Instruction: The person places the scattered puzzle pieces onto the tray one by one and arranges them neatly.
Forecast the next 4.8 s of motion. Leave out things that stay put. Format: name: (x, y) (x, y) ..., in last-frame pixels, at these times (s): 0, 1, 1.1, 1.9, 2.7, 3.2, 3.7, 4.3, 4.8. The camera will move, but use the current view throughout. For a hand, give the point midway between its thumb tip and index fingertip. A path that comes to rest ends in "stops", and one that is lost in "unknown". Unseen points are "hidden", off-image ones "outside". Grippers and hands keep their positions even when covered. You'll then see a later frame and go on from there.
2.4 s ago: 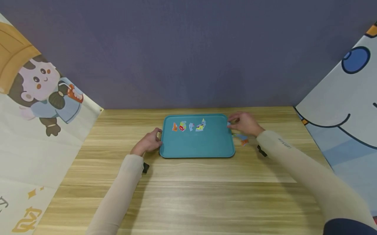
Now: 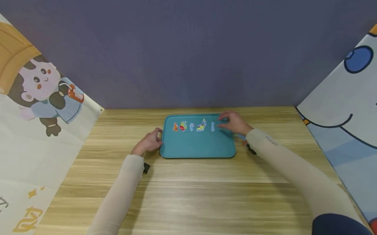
curved blue and yellow puzzle piece: (242, 137) (242, 137) (242, 137) (241, 134) (243, 133) (242, 132) (241, 132) (241, 126) (229, 124)
right hand: (220, 123) (245, 126) (245, 131) (244, 135) (244, 135) (242, 133) (240, 134) (240, 128) (229, 126)

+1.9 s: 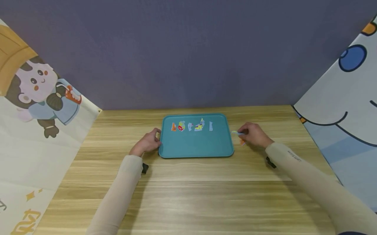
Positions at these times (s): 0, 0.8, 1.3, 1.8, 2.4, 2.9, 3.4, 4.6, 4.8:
curved blue and yellow puzzle piece: (239, 133) (241, 132) (240, 131) (239, 131) (239, 125) (227, 123) (218, 121) stops
right hand: (242, 134) (242, 134) (240, 133) (238, 133) (238, 127) (227, 126) (221, 126) (224, 125) (226, 124)

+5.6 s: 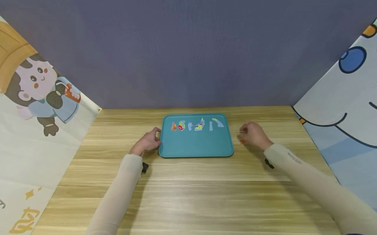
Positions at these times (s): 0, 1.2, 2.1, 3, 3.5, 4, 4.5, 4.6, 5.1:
orange puzzle piece: (243, 141) (244, 140) (228, 134) (197, 132) (181, 139) (174, 142) stops
right hand: (241, 134) (245, 141) (229, 134) (197, 136) (181, 143) (174, 145) (173, 143) (174, 142) (189, 136)

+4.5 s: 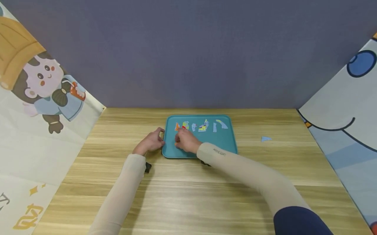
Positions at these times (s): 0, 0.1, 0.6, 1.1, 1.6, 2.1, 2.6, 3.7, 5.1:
light blue triangular puzzle piece: (266, 139) (266, 139) (266, 139) (266, 139) (266, 139) (266, 139) (266, 139) (264, 136) (199, 138)
right hand: (177, 144) (178, 143) (193, 137) (211, 133) (226, 131) (250, 128) (265, 137) (266, 138) (202, 140)

